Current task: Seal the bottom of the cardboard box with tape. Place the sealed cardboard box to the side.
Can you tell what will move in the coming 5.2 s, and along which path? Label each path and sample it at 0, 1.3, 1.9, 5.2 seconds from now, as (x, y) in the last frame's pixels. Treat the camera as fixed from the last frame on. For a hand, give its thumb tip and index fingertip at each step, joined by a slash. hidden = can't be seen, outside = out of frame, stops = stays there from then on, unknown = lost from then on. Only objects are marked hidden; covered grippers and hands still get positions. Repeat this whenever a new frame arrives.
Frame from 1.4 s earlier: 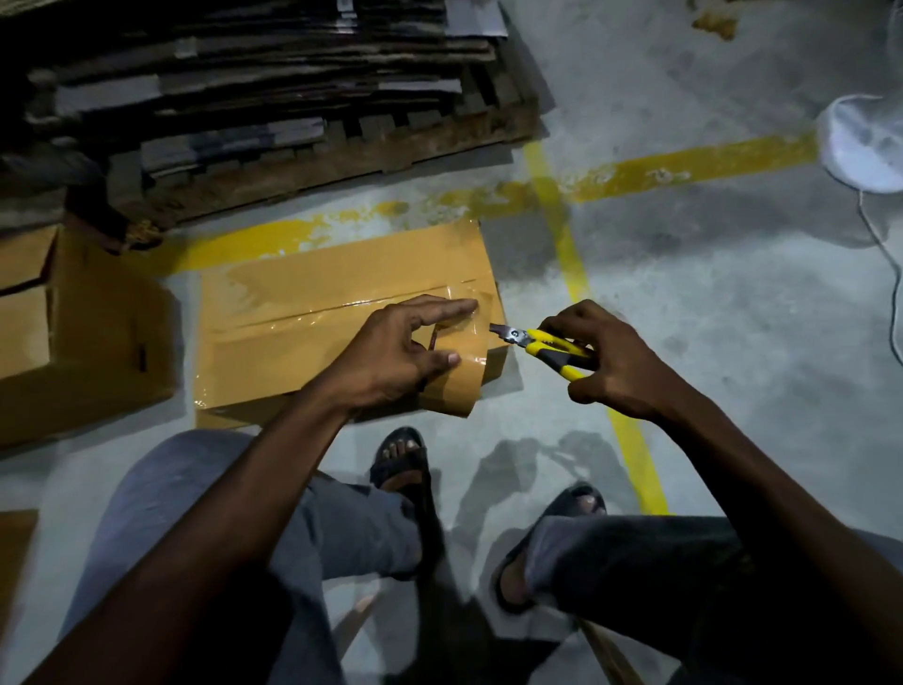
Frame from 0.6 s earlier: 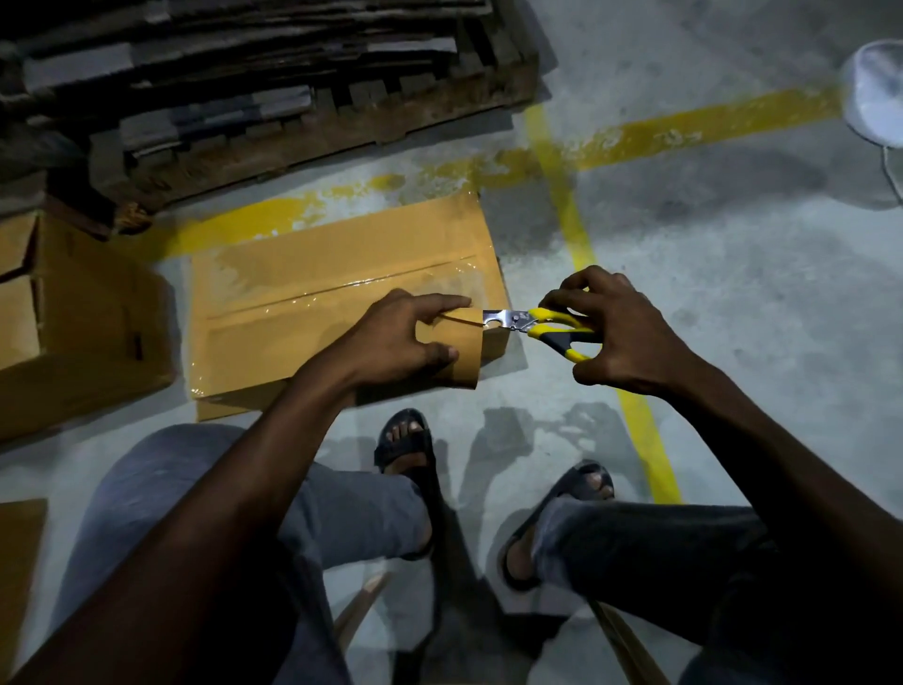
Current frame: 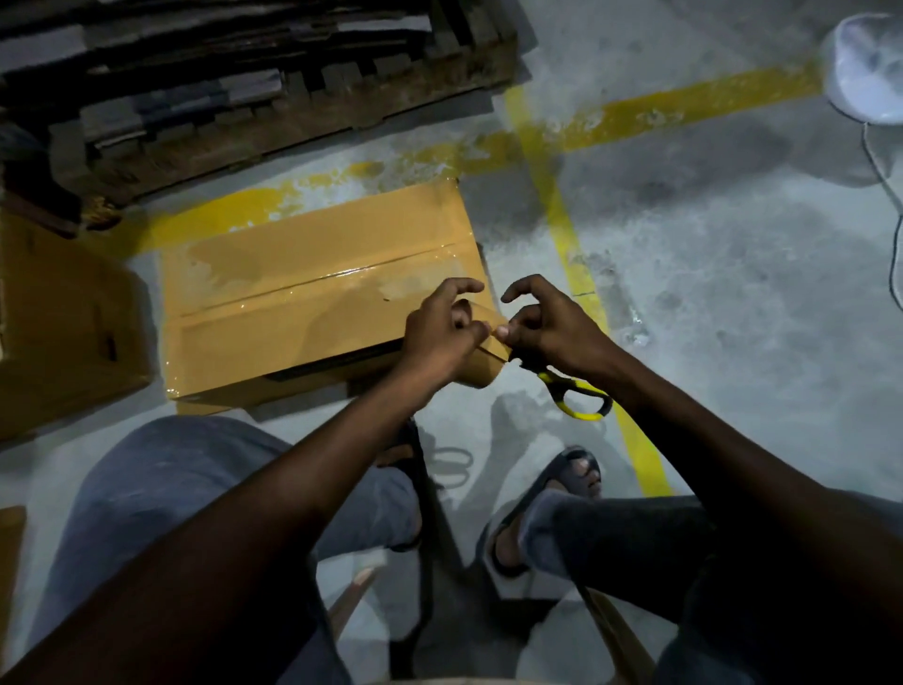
brown cardboard box: (322, 290) (322, 290) (322, 290) (346, 260)
roll of brown packing tape: (477, 346) (634, 312) stops
yellow-handled scissors: (562, 384) (630, 367) (625, 367) hidden
left hand: (484, 324)/(483, 285) (521, 349)/(518, 305) (532, 349)/(528, 307) (130, 294)/(156, 307)
right hand: (498, 331)/(510, 306) (633, 332)/(655, 322) (634, 321)/(653, 311) (556, 235)/(559, 242)

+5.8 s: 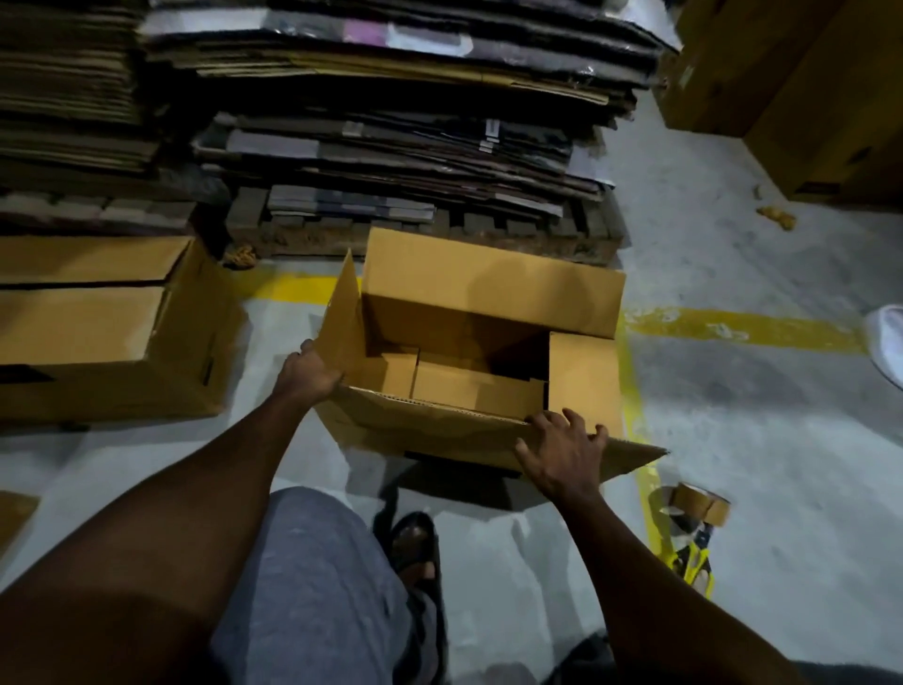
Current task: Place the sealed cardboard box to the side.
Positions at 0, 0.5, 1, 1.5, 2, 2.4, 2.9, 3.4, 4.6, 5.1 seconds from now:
brown cardboard box: (477, 370) (481, 373) (489, 358) (485, 353) (490, 351) (494, 352) (486, 374) (480, 377) outside outside
left hand: (343, 371)/(314, 351) (383, 399)/(383, 384) (421, 396)/(428, 345) (434, 395)/(431, 352) (456, 364)/(447, 310) (456, 365)/(454, 302) (437, 393)/(432, 346) (399, 362)/(375, 327) outside outside
right hand: (517, 439)/(533, 417) (526, 426)/(544, 406) (529, 412)/(533, 376) (525, 377)/(537, 347) (508, 282)/(520, 252) (525, 272)/(535, 258) (519, 383)/(519, 371) (571, 380)/(600, 374) outside/(16, 279) outside

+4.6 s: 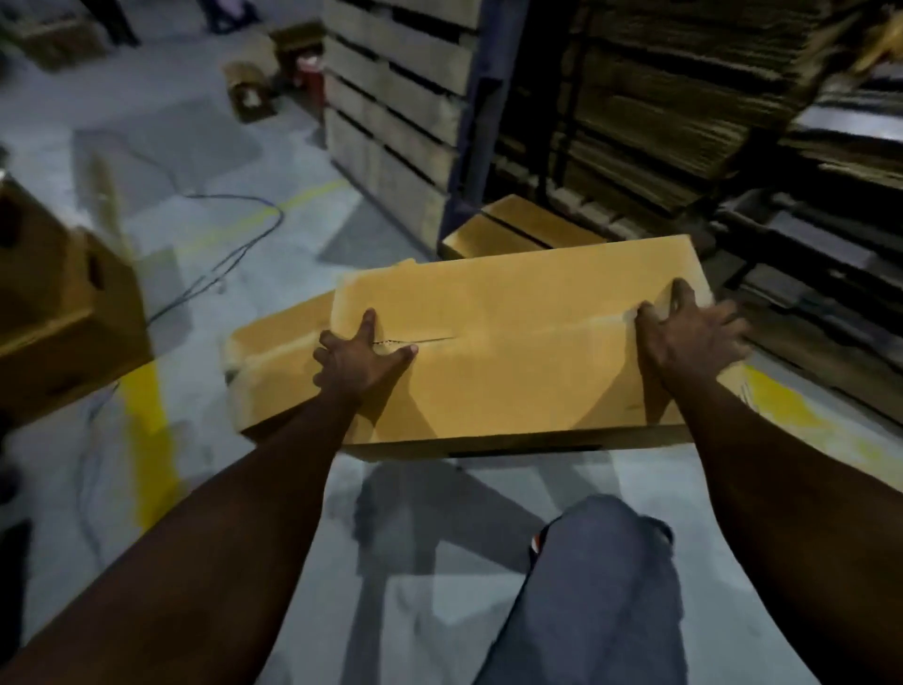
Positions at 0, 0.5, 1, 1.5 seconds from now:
brown cardboard box: (529, 346) (414, 395) (414, 406) (390, 430)
left hand: (416, 346)/(368, 309) (321, 423)/(263, 399) (320, 445)/(258, 425) (325, 461)/(276, 448)
right hand: (649, 304)/(683, 294) (499, 352)/(530, 329) (494, 350)/(523, 327) (468, 378)/(483, 346)

